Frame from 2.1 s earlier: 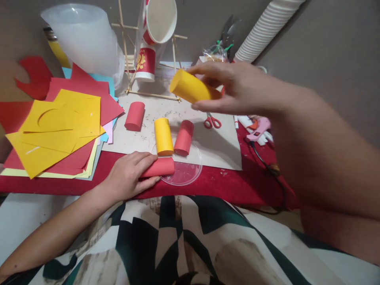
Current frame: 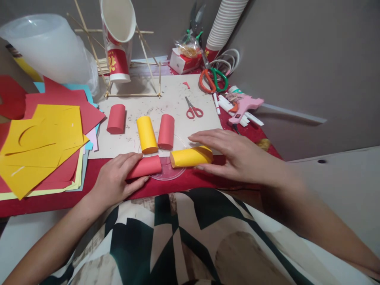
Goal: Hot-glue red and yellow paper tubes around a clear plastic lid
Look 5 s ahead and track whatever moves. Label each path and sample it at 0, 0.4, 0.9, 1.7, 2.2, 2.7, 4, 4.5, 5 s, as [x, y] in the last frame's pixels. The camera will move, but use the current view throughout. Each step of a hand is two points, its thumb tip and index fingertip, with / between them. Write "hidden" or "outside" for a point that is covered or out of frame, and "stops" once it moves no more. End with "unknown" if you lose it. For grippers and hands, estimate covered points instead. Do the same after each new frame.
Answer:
red paper tube: [116, 119] [116, 119] [116, 119] [117, 118] [114, 117] [156, 178] [175, 188] [173, 183] [170, 175]
left hand: [146, 177]/[142, 157] [145, 177]/[142, 155] [129, 158]/[130, 142] [122, 125]/[111, 110] [116, 125]/[110, 112] [143, 207]/[147, 172] [143, 174]/[143, 158] [146, 174]/[147, 154] [148, 172]/[146, 152]
right hand: [197, 166]/[187, 142] [174, 126]/[166, 109] [170, 120]/[163, 115] [173, 120]/[167, 113] [170, 124]/[162, 111] [202, 171]/[197, 110] [183, 204]/[172, 194] [178, 194]/[168, 197] [176, 190]/[161, 189]

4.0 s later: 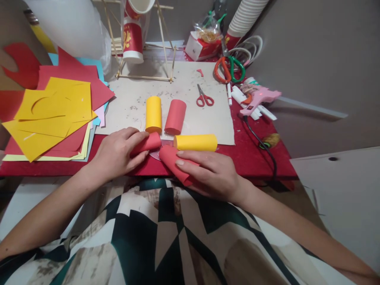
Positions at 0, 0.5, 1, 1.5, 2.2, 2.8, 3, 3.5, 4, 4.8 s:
yellow paper tube: [196, 143] [196, 143] [196, 143] [196, 143] [196, 143] [196, 143] [196, 143] [196, 143] [196, 143] [199, 133]
red paper tube: [175, 116] [175, 116] [175, 116] [175, 116] [175, 116] [176, 117] [178, 117] [178, 110] stops
red paper tube: [176, 164] [174, 161] [172, 155] [171, 154] [173, 155] [173, 156] [174, 156] [174, 154] stops
left hand: [146, 151]/[147, 137] [149, 152]/[151, 134] [151, 149]/[151, 131] [156, 171]/[173, 155] [162, 171]/[174, 158] [171, 179]/[174, 158] [172, 177]/[174, 157] [168, 171]/[174, 156] stops
right hand: [182, 180]/[173, 168] [178, 171]/[168, 173] [176, 169]/[162, 167] [170, 176]/[163, 167] [202, 125]/[199, 108] [181, 102]/[177, 92] [182, 100]/[177, 92] [185, 92]/[180, 86] [204, 136]/[196, 115] [198, 140]/[187, 128]

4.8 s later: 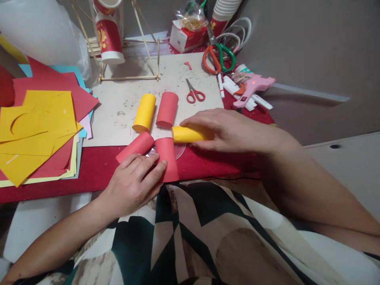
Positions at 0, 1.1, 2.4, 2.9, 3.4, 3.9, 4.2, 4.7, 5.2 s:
yellow paper tube: [191, 135] [191, 137] [191, 135] [190, 135] [192, 130] [195, 115] [198, 114] [207, 113] [207, 113]
yellow paper tube: [144, 113] [144, 114] [142, 119] [141, 119] [132, 102] [128, 98] [125, 91] stops
red paper tube: [135, 148] [135, 148] [135, 148] [135, 148] [135, 148] [135, 148] [135, 148] [134, 129] [106, 105]
left hand: [160, 179]/[165, 164] [138, 109]/[131, 100] [139, 101]/[130, 108] [139, 103]/[131, 110] [119, 86]/[114, 98] [111, 89]/[106, 89] [138, 112]/[131, 109] [144, 131]/[139, 117] [119, 108]/[107, 97]
right hand: [191, 143]/[178, 131] [189, 146]/[174, 131] [187, 144]/[173, 130] [188, 144]/[174, 129] [189, 137]/[179, 124] [190, 123]/[186, 110] [194, 122]/[189, 102] [243, 73]/[243, 65] [182, 147]/[162, 144]

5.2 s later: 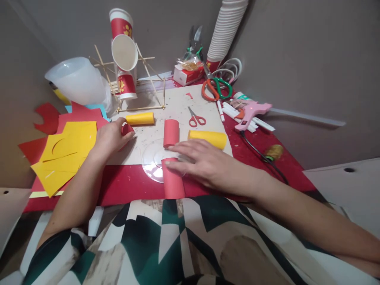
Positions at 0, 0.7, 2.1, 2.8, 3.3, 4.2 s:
yellow paper tube: [208, 139] hidden [207, 132] [168, 106] stops
red paper tube: [172, 133] [172, 136] [178, 116] stops
red paper tube: [173, 179] [213, 140] [274, 93] [267, 94] [266, 93] [214, 113]
clear plastic lid: [163, 162] [163, 162] [163, 162] [166, 158] [174, 148] [182, 159]
left hand: [133, 133]/[124, 124] [176, 133]/[168, 114] [198, 138]/[202, 128] [153, 142]/[144, 146] [155, 136]/[155, 140] [177, 145]/[177, 144]
right hand: [185, 167]/[167, 165] [197, 159]/[195, 139] [284, 91]/[256, 91] [277, 96]/[247, 91] [277, 93]/[264, 96] [216, 110]/[212, 114]

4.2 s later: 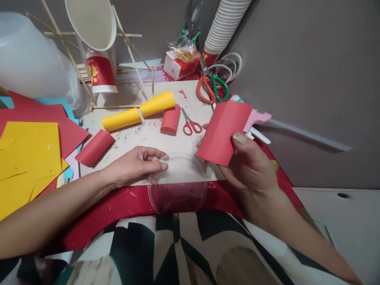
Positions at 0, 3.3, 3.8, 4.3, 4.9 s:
red paper tube: [224, 132] hidden hidden [227, 136] [211, 135]
clear plastic lid: [177, 184] [167, 175] stops
left hand: [171, 168]/[171, 163] [90, 75]/[94, 74] [89, 76]/[94, 67] [87, 75]/[91, 80] [147, 135]/[145, 134]

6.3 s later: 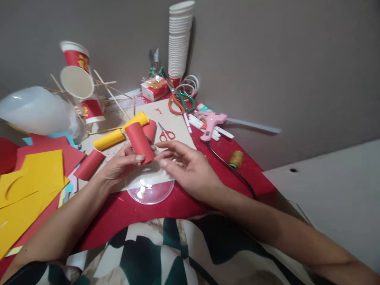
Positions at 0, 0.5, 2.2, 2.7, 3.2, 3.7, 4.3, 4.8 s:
red paper tube: [140, 142] hidden hidden [137, 120] [141, 138] [144, 136] [147, 133] hidden
pink hot glue gun: [212, 123] [212, 123] [208, 89] [194, 114] [187, 115] [181, 125] [180, 126] hidden
right hand: [159, 161]/[155, 148] [226, 135]/[225, 134] [197, 103]/[197, 108] [185, 115]/[185, 118] [165, 125]/[166, 132] [157, 136]/[159, 135] [155, 141]/[158, 136] unknown

